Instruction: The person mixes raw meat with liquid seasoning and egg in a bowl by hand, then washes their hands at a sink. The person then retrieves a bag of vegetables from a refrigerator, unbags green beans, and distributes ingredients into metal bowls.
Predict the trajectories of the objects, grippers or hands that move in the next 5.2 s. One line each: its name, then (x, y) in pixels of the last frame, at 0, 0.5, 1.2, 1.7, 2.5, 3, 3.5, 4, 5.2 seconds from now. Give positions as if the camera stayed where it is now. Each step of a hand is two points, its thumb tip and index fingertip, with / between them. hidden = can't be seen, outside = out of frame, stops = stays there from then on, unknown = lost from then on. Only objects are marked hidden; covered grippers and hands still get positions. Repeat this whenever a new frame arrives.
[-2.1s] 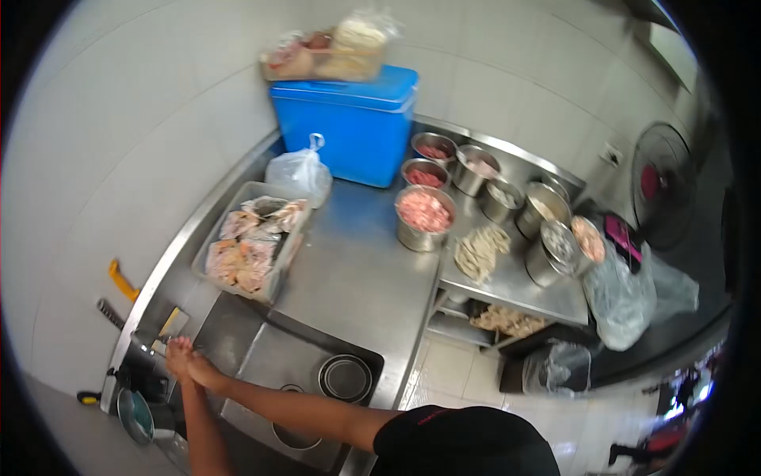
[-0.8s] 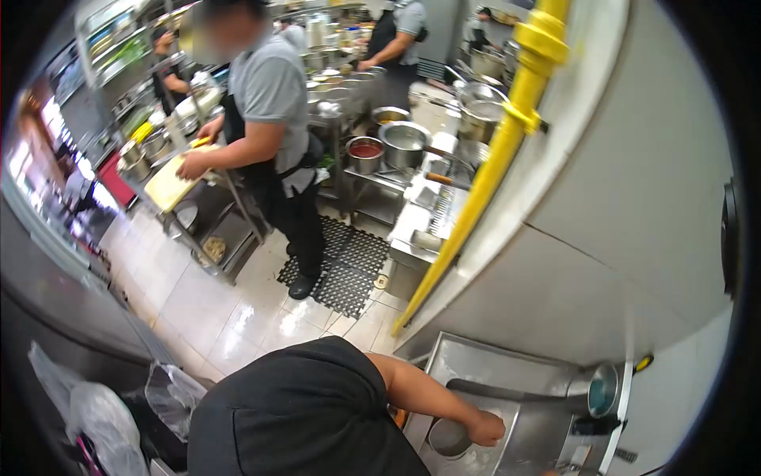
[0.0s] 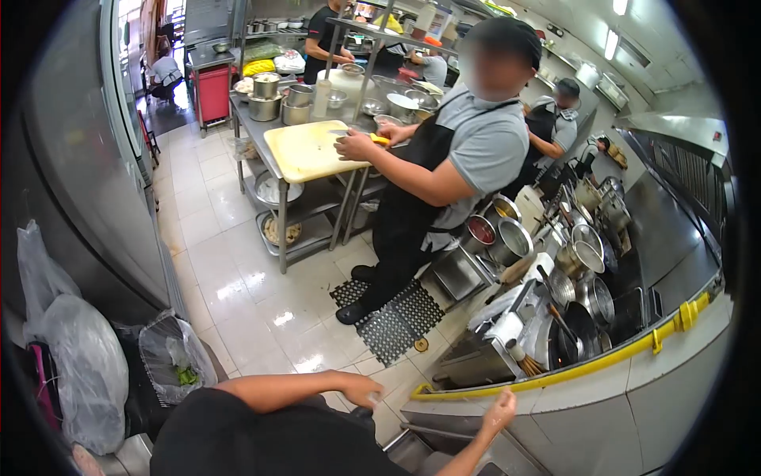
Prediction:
left hand: (373, 410)/(378, 398) (224, 355)/(217, 348) (207, 246)/(208, 253) (193, 199)/(193, 206) (199, 66)/(207, 62) (198, 60)/(213, 59) (204, 84)/(209, 88) (208, 92)/(211, 92) (251, 79)/(252, 84)
right hand: (507, 390)/(505, 390) (367, 395)/(369, 392) (323, 318)/(320, 316) (266, 255)/(268, 275) (223, 177)/(226, 184) (189, 173)/(190, 176) (206, 142)/(207, 149) (230, 111)/(230, 114) (236, 107)/(235, 111)

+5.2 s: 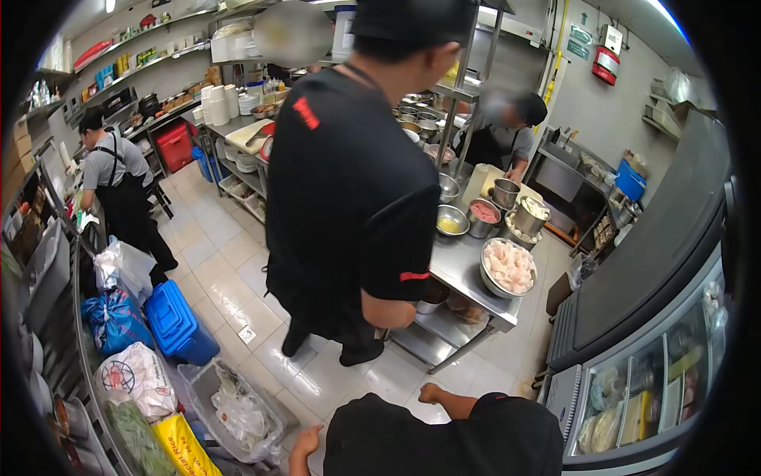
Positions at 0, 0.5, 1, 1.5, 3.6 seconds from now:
left hand: (320, 428)/(320, 426) (312, 445)/(314, 443) (318, 435)/(305, 416) (297, 384)/(287, 377) unknown
right hand: (420, 399)/(424, 399) (420, 431)/(425, 427) (419, 421)/(422, 427) (436, 386)/(439, 386) unknown

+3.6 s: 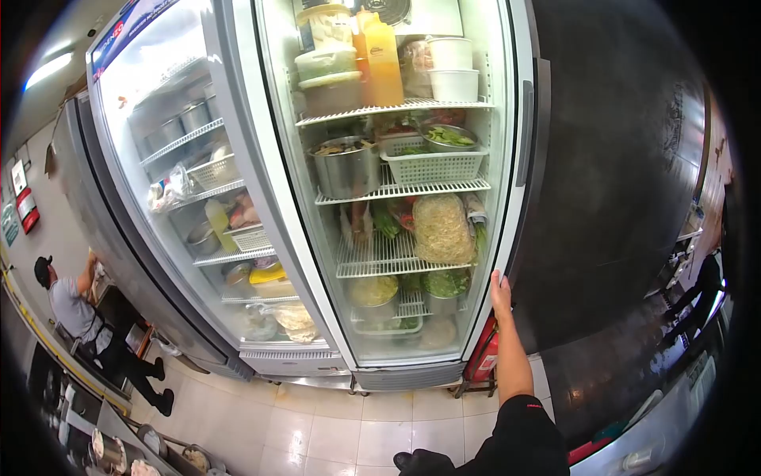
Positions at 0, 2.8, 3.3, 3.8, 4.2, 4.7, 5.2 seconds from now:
glass refrigerator door: hidden hidden (202, 274) (237, 320) (357, 345) stops
plastic bag of green beans: hidden hidden (395, 135) (420, 428) outside outside hidden

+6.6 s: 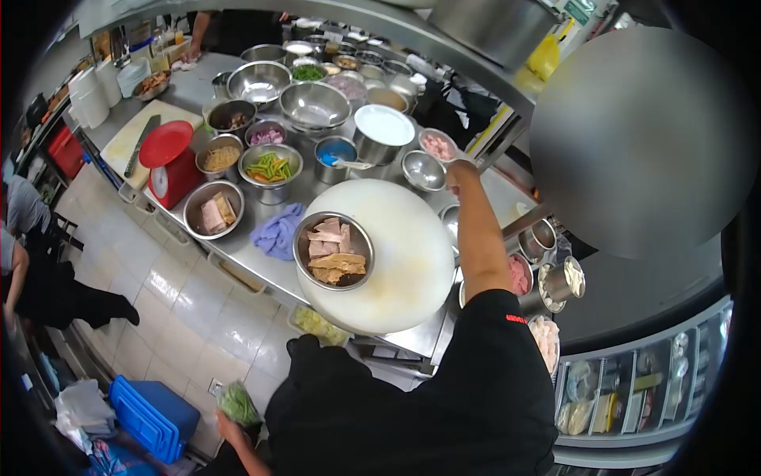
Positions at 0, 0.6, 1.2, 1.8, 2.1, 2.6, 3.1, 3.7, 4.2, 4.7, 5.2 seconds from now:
plastic bag of green beans: (238, 405) (215, 308) (187, 291) (180, 289) (178, 271) (208, 240) (219, 286) (207, 290) (187, 259) (193, 271) (205, 269)
empty steel mixing bowl: (452, 224) (444, 210) (433, 191) (417, 226) (417, 227) (430, 264) (345, 383) (260, 389) (387, 204) (394, 214) (386, 217)
left hand: (216, 408)/(224, 404) (204, 297)/(207, 314) (175, 268)/(178, 284) (162, 250)/(177, 267) (156, 230)/(177, 247) (195, 190)/(206, 209) (237, 236)/(233, 253) (218, 261)/(220, 270) (189, 215)/(189, 232) (194, 231)/(196, 245) (199, 242)/(207, 252)
right hand: (448, 186)/(453, 188) (449, 202)/(454, 203) (427, 219)/(431, 222) (414, 263)/(413, 257) (415, 264)/(417, 257) (413, 307)/(419, 298) (313, 416)/(320, 410) (258, 417)/(267, 419) (378, 224)/(384, 219) (396, 256)/(399, 241) (189, 284)/(199, 260)

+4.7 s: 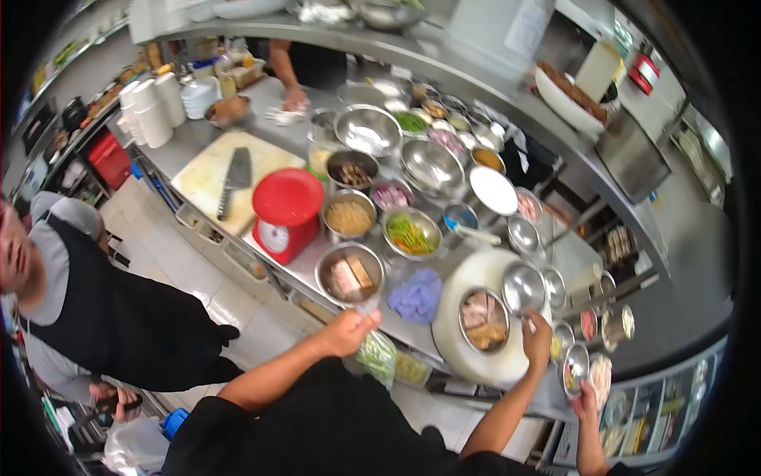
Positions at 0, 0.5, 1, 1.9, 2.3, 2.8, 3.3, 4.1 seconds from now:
plastic bag of green beans: (376, 355) (394, 353) (337, 377) (257, 394) (290, 390) (294, 383) (286, 387) (300, 419)
left hand: (377, 317)/(371, 327) (389, 329)/(386, 334) (318, 354)/(319, 357) unknown
right hand: (527, 323)/(530, 311) (380, 370)/(385, 345) (332, 394)/(330, 362) (256, 388)/(253, 368) (283, 369)/(285, 363) (282, 369)/(283, 362) (274, 368)/(278, 372) (303, 391)/(303, 395)

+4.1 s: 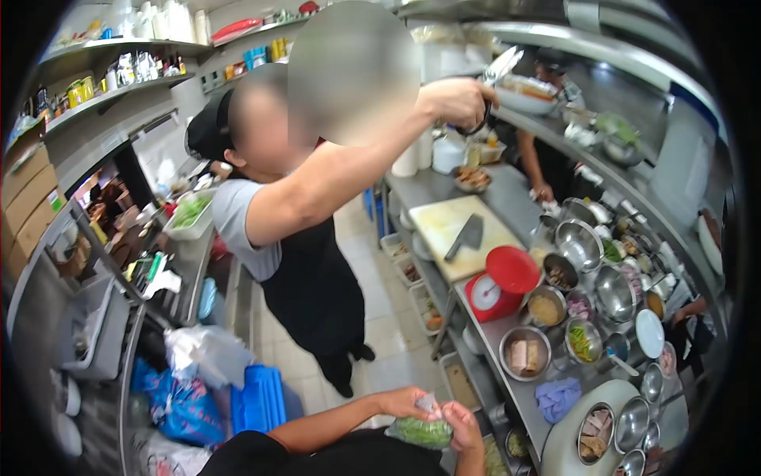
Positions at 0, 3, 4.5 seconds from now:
plastic bag of green beans: (422, 431) hidden outside

